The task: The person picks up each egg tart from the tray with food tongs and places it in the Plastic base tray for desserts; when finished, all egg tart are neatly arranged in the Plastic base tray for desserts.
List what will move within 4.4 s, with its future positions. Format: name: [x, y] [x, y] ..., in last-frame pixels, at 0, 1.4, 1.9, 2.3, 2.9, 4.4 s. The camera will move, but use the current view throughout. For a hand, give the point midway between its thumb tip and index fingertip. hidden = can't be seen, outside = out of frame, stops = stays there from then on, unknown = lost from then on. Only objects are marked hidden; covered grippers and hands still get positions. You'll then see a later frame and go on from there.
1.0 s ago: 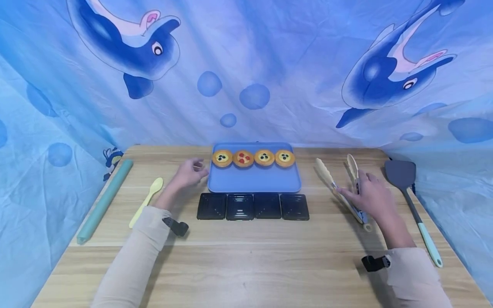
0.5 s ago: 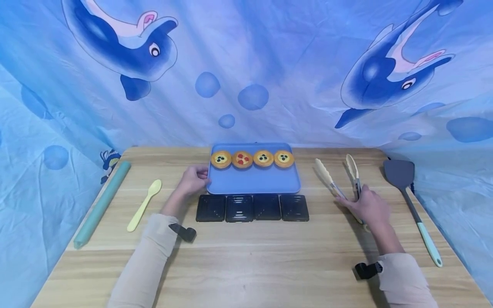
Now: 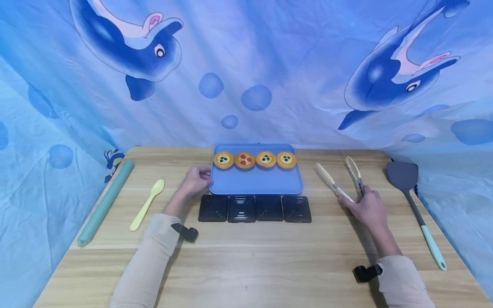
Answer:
food tongs with cream tips: [348, 190] [310, 168] [309, 164] [312, 164] [327, 186] [329, 209]
egg tart with blueberries: [287, 160] [287, 160] [287, 160] [289, 158] [296, 180] [299, 203]
right hand: [347, 199] [314, 170] [315, 167] [320, 167] [333, 190] [336, 212]

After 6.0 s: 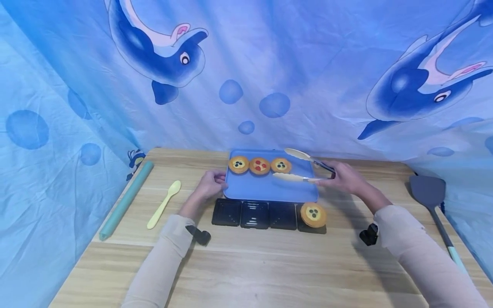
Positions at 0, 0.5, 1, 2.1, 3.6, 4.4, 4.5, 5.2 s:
food tongs with cream tips: [310, 170] [304, 171] [306, 169] [315, 191] [314, 212] [315, 203] [315, 199] [296, 171]
egg tart with blueberries: [281, 166] [281, 166] [282, 165] [284, 190] [284, 211] stops
right hand: [314, 172] [309, 172] [310, 169] [324, 196] [323, 215] [324, 206] [323, 203] [303, 172]

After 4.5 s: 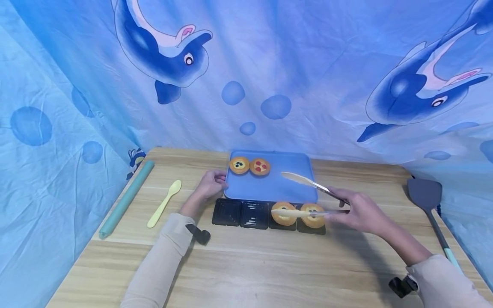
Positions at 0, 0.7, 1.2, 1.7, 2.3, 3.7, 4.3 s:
food tongs with cream tips: [315, 200] [296, 172] [284, 169] [280, 171] [279, 170] [281, 182] [282, 198]
egg tart with red berries: [260, 167] [260, 167] [260, 167] [260, 167] [260, 166] [256, 181] [255, 200]
right hand: [323, 204] [303, 173] [288, 171] [285, 171] [285, 171] [290, 184] [291, 200]

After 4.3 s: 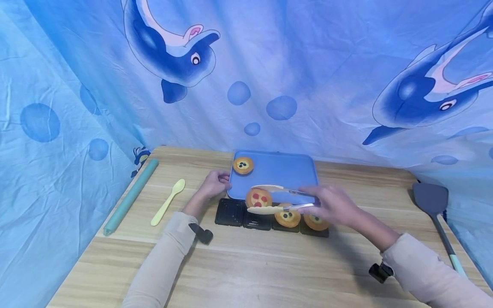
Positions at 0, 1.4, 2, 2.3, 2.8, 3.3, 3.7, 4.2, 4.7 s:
food tongs with cream tips: [286, 199] [285, 205] [285, 188] [277, 171] [264, 165] stops
egg tart with red berries: [259, 200] [258, 213] stops
right hand: [295, 202] [293, 207] [294, 189] [282, 173] [266, 165] stops

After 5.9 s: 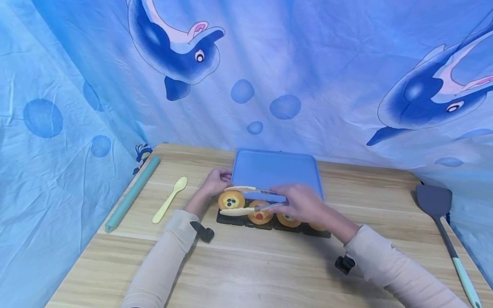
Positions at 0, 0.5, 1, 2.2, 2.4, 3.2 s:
food tongs with cream tips: [257, 200] [256, 205] [256, 204] [335, 193] [350, 192] [362, 198]
right hand: [265, 202] [263, 207] [262, 207] [343, 199] [358, 200] [366, 210]

